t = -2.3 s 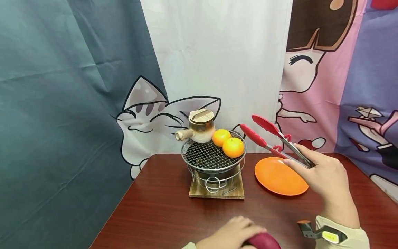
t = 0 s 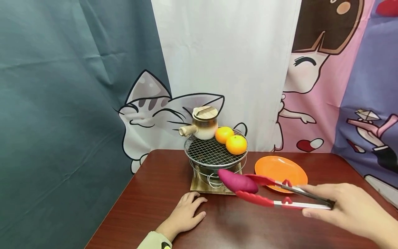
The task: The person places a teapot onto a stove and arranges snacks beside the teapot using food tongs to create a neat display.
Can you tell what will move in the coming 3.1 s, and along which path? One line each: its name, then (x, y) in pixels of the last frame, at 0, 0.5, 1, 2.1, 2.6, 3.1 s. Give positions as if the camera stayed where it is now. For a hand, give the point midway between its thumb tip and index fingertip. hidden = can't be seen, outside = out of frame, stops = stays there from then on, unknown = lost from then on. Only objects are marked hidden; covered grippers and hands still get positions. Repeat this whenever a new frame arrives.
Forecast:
purple sweet potato: (238, 182) (223, 147) (212, 143) (212, 149) stops
red-tipped metal food tongs: (286, 194) (263, 160) (243, 153) (248, 145) (305, 147) (330, 182)
left hand: (205, 208) (205, 208) (205, 208) (190, 201) (186, 198) (186, 194)
right hand: (302, 202) (276, 166) (254, 158) (260, 151) (315, 160) (337, 191)

